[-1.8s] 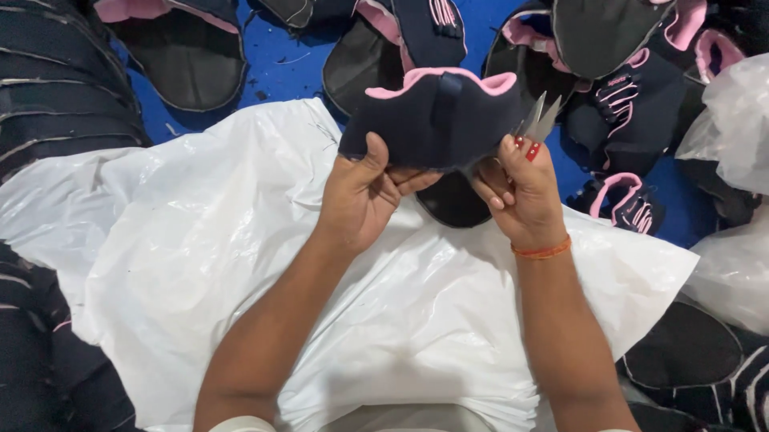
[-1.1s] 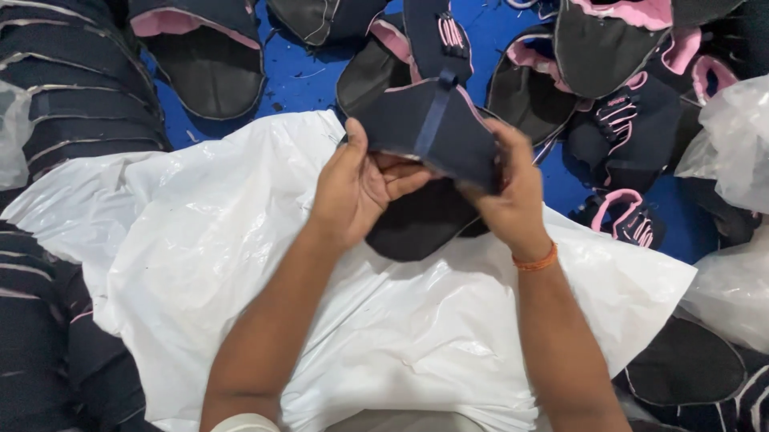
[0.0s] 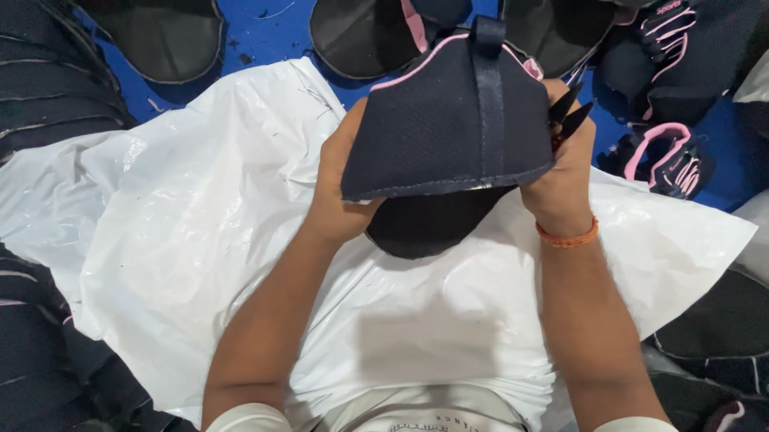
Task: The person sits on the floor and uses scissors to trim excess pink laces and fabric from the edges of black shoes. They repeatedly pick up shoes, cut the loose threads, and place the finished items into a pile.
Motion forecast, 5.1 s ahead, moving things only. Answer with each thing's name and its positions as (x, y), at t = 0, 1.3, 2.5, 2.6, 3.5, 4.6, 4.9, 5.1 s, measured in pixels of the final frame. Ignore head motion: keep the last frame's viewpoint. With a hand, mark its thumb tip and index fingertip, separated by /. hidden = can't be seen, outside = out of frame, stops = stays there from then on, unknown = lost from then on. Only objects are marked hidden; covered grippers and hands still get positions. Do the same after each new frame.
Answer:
navy shoe upper with pink lining: (447, 138) (474, 126) (440, 129) (440, 129) (450, 132) (428, 124) (309, 25) outside
red-handled thread snips: (566, 121) hidden (540, 82) (541, 82) (545, 96) (542, 70) (533, 81) (539, 79)
left hand: (417, 169)/(399, 102) (417, 122)/(402, 77) (404, 137)/(395, 55) (403, 137)/(393, 53) (404, 148)/(400, 79) (399, 110)/(386, 69) (266, 16)/outside outside
right hand: (495, 126)/(510, 106) (458, 134)/(484, 82) (483, 112)/(494, 76) (484, 112)/(496, 76) (474, 124)/(497, 80) (482, 93)/(488, 64) (490, 89)/(488, 71) (493, 94)/(488, 86)

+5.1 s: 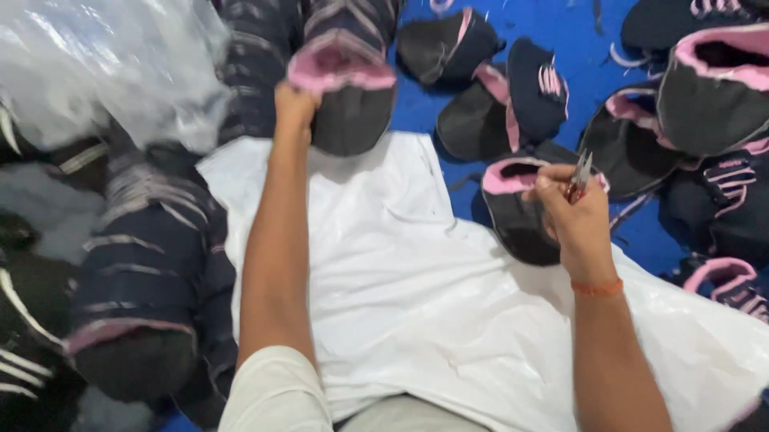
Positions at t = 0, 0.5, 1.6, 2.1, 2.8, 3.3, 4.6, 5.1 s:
navy shoe upper with pink lining: (342, 86) (331, 117) (340, 98) (347, 91) stops
red-handled thread snips: (579, 179) (569, 195) (581, 202) (655, 190) (626, 189) (605, 189) (621, 199) (594, 199)
navy shoe upper with pink laces: (447, 49) (447, 49) (447, 49) (463, 53) (537, 208) (526, 195) (539, 159) (525, 152)
left hand: (319, 93)/(316, 78) (305, 121)/(303, 109) (373, 139)/(359, 110) (458, 102)/(459, 66) (477, 182)/(466, 185) (483, 239)/(483, 224) (456, 185)/(447, 164) (487, 211)/(480, 162)
right hand: (543, 182)/(541, 179) (533, 192)/(533, 189) (554, 189)/(560, 180) (632, 177)/(621, 171) (576, 167)/(547, 160) (567, 182)/(571, 187) (562, 191)/(572, 177) (548, 190)/(550, 181)

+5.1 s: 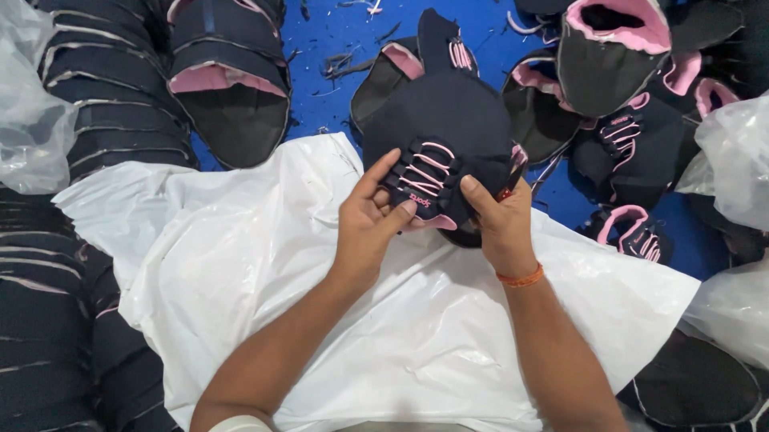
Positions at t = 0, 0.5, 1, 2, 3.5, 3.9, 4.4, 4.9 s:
red-handled thread snips: (512, 178) (506, 175) (459, 202) (455, 210) (422, 201) (427, 191) (431, 187) (425, 189)
navy shoe upper with pink laces: (437, 149) (422, 150) (436, 156) (421, 173) (434, 166) (434, 166) (442, 170) (439, 173)
left hand: (413, 206)/(397, 154) (406, 194)/(398, 162) (392, 195)/(408, 156) (409, 203)/(408, 200) (402, 188)/(395, 194) (394, 184)/(393, 154) (394, 189)/(393, 148) (400, 200)/(397, 151)
right hand: (468, 176)/(468, 164) (458, 176)/(486, 163) (427, 205)/(452, 178) (437, 205)/(448, 198) (421, 212)/(432, 204) (422, 206)/(438, 190) (426, 199)/(443, 185) (423, 205)/(436, 185)

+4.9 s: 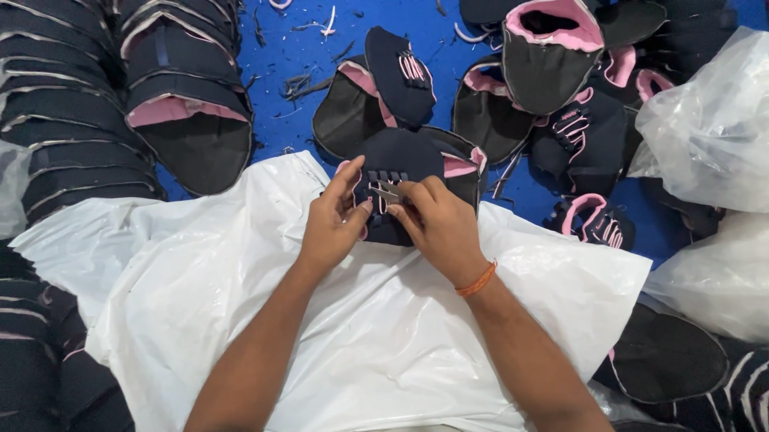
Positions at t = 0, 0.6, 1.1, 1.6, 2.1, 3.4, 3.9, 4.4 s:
red-handled thread snips: (390, 193) (423, 213) (412, 203) (454, 172) (453, 184) (397, 214) stops
navy shoe upper with pink laces: (396, 178) (380, 160) (379, 153) (405, 184) (403, 191) (386, 173) stops
left hand: (369, 206)/(362, 159) (361, 193)/(353, 164) (359, 187)/(332, 160) (391, 219)/(373, 163) (394, 230)/(385, 183) (380, 213)/(367, 183) stops
right hand: (389, 209)/(400, 188) (390, 210)/(404, 202) (383, 205)/(394, 180) (434, 184)/(434, 169) (428, 191)/(423, 170) (393, 229)/(405, 207) stops

